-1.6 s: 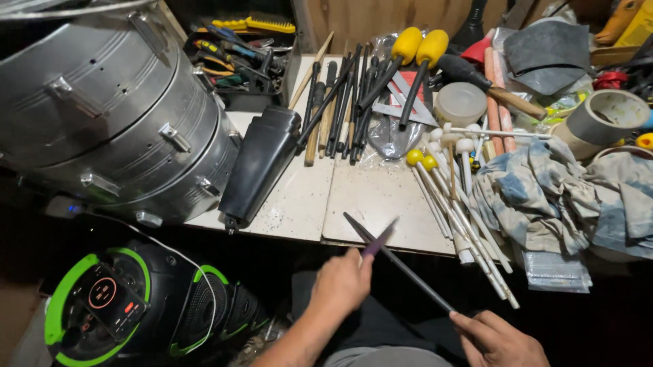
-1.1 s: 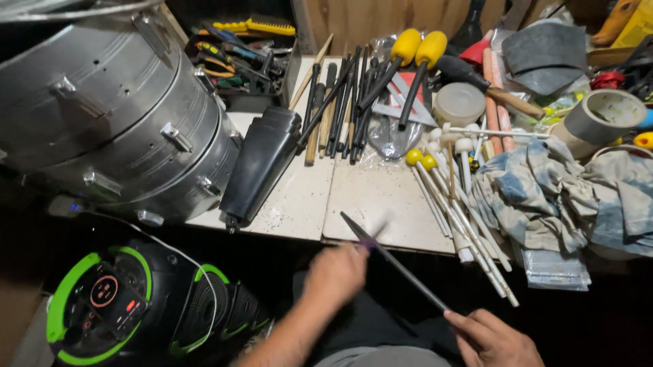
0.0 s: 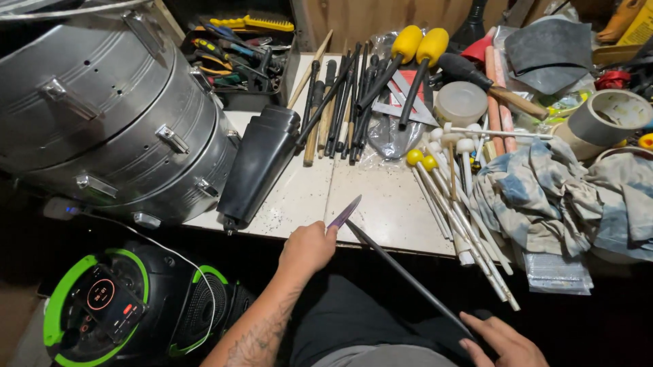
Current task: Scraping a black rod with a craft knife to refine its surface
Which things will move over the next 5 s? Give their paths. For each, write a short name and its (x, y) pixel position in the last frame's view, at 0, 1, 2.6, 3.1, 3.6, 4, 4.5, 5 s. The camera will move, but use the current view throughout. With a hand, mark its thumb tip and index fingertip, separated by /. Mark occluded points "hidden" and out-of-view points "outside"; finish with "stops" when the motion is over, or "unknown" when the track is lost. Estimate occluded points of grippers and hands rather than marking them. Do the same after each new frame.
purple craft knife: (338, 221) (364, 243) (366, 241) (334, 229) (349, 222) (356, 226) (379, 248) (347, 221)
long black rod: (413, 280) (411, 276) hidden hidden hidden (407, 274) stops
left hand: (334, 228)/(322, 239) (358, 251)/(344, 258) (365, 251)/(350, 261) (344, 239)/(332, 251) (349, 235)/(337, 240) (354, 234)/(337, 242) (368, 249)/(351, 258) (357, 243)/(347, 248)

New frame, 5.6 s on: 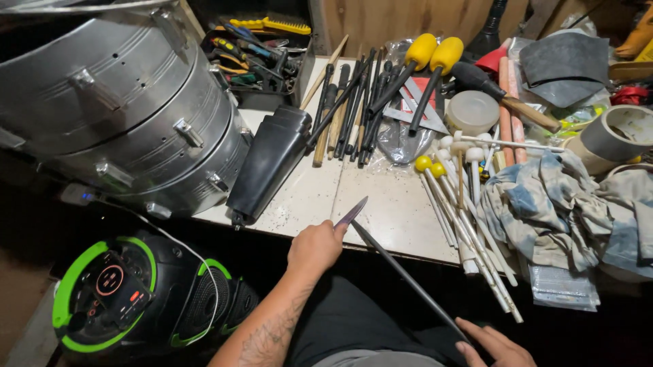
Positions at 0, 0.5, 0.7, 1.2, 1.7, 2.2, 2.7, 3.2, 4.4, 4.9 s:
purple craft knife: (346, 220) (355, 227) (376, 245) (364, 233) (348, 222) (370, 235) (393, 264) (349, 221) (356, 220) (365, 228)
long black rod: (413, 283) (409, 278) (409, 276) (408, 271) (418, 281) (410, 272) (409, 272) (419, 281) (417, 286) (413, 283)
left hand: (345, 225)/(329, 235) (358, 238)/(344, 249) (371, 249)/(355, 258) (368, 248)/(352, 259) (346, 227)/(332, 238) (373, 248)/(357, 258) (389, 268)/(370, 273) (350, 225)/(334, 237) (352, 223)/(340, 230) (359, 230)/(347, 240)

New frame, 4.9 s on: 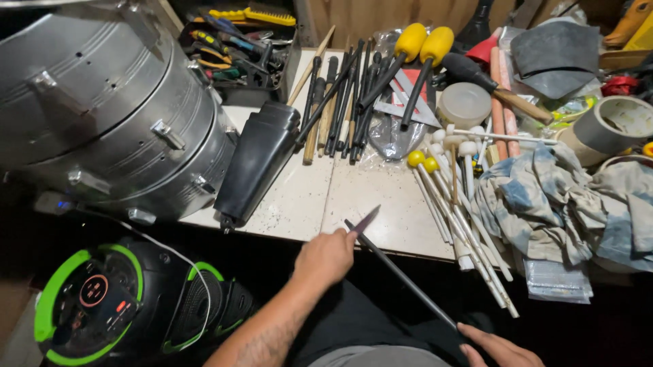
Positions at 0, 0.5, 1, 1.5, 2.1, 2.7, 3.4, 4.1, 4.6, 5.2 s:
purple craft knife: (359, 228) (346, 222) (379, 250) (399, 272) (350, 225) (337, 224) (339, 228) (344, 240) (345, 240) (335, 254)
long black rod: (409, 282) (409, 284) (406, 279) (405, 277) (406, 277) (408, 282) (409, 284) (415, 274) (413, 287) (411, 304)
left hand: (353, 231)/(341, 242) (351, 231)/(339, 244) (366, 249)/(355, 261) (390, 269)/(375, 283) (348, 231)/(337, 244) (342, 235)/(334, 249) (344, 238)/(335, 252) (341, 247)/(331, 262) (343, 244)/(334, 256) (329, 259)/(320, 265)
right hand: (467, 343)/(462, 320) (464, 339)/(459, 318) (461, 336)/(459, 312) (454, 331)/(455, 310) (462, 334)/(459, 311) (464, 337)/(460, 316) (463, 337)/(459, 316) (471, 329)/(469, 308) unknown

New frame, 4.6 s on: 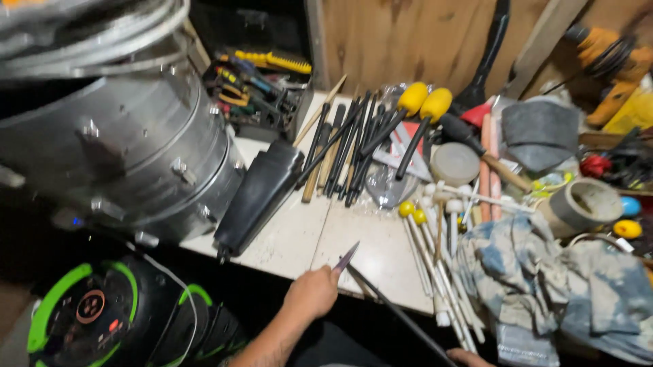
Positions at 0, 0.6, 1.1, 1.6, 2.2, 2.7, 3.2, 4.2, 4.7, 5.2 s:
purple craft knife: (341, 265) (330, 278) (302, 262) (325, 265) (345, 262) (361, 285) (359, 286) (374, 307) (356, 283) (347, 266)
long black rod: (400, 318) (397, 334) (423, 287) (399, 310) (404, 331) (403, 320) (402, 324) (401, 313) stops
left hand: (339, 269)/(329, 280) (324, 282)/(314, 287) (296, 274)/(295, 272) (318, 274)/(313, 279) (349, 273)/(337, 283) (352, 287)/(340, 295) (360, 295)/(348, 300) (366, 308)/(349, 316) (357, 297)/(343, 303) (347, 281)/(339, 287)

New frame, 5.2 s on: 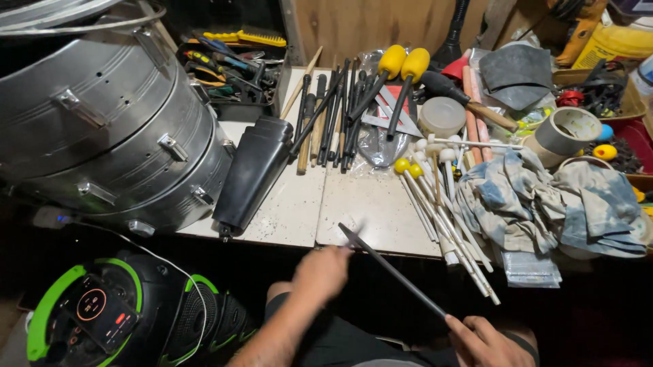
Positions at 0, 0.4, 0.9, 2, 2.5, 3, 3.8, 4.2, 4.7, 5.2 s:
purple craft knife: (350, 244) (337, 230) (354, 240) (354, 238) (346, 232) (367, 247) (355, 234) (379, 256) (355, 233) (372, 245)
left hand: (353, 259)/(345, 265) (336, 233)/(326, 247) (351, 244)/(342, 256) (354, 244)/(345, 258) (351, 241)/(341, 255) (360, 249)/(349, 262) (362, 249)/(353, 261) (372, 256)/(364, 271) (361, 243)/(351, 257) (365, 243)/(352, 258)
right hand: (461, 337)/(450, 314) (460, 333)/(457, 310) (460, 333)/(459, 307) (464, 329)/(461, 309) (465, 326)/(461, 317) (462, 326)/(457, 323) (462, 330)/(463, 319) (461, 331)/(461, 314) (461, 335)/(463, 310) (462, 334)/(463, 308)

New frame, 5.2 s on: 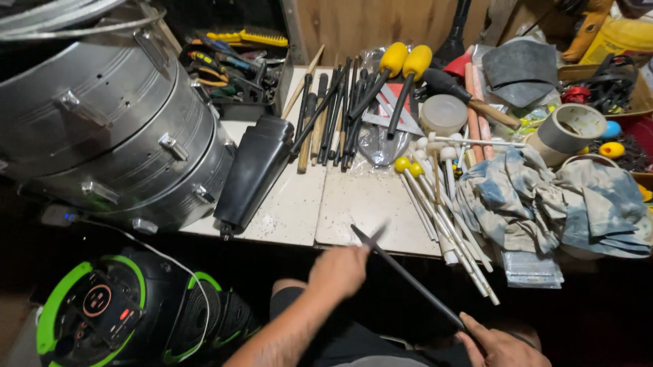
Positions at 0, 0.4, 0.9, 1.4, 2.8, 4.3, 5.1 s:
purple craft knife: (369, 244) (361, 236) (356, 236) (358, 239) (352, 238) (355, 234) (373, 254)
left hand: (362, 241)/(350, 256) (354, 237)/(341, 249) (358, 242)/(347, 257) (352, 245)/(344, 259) (361, 254)/(355, 267) (361, 245)/(352, 261) (365, 255)/(354, 268)
right hand: (461, 334)/(462, 308) (466, 334)/(466, 306) (469, 333)/(465, 307) (467, 334)/(468, 308) (461, 334)/(462, 315) (474, 346)/(469, 317) (474, 342)/(470, 312)

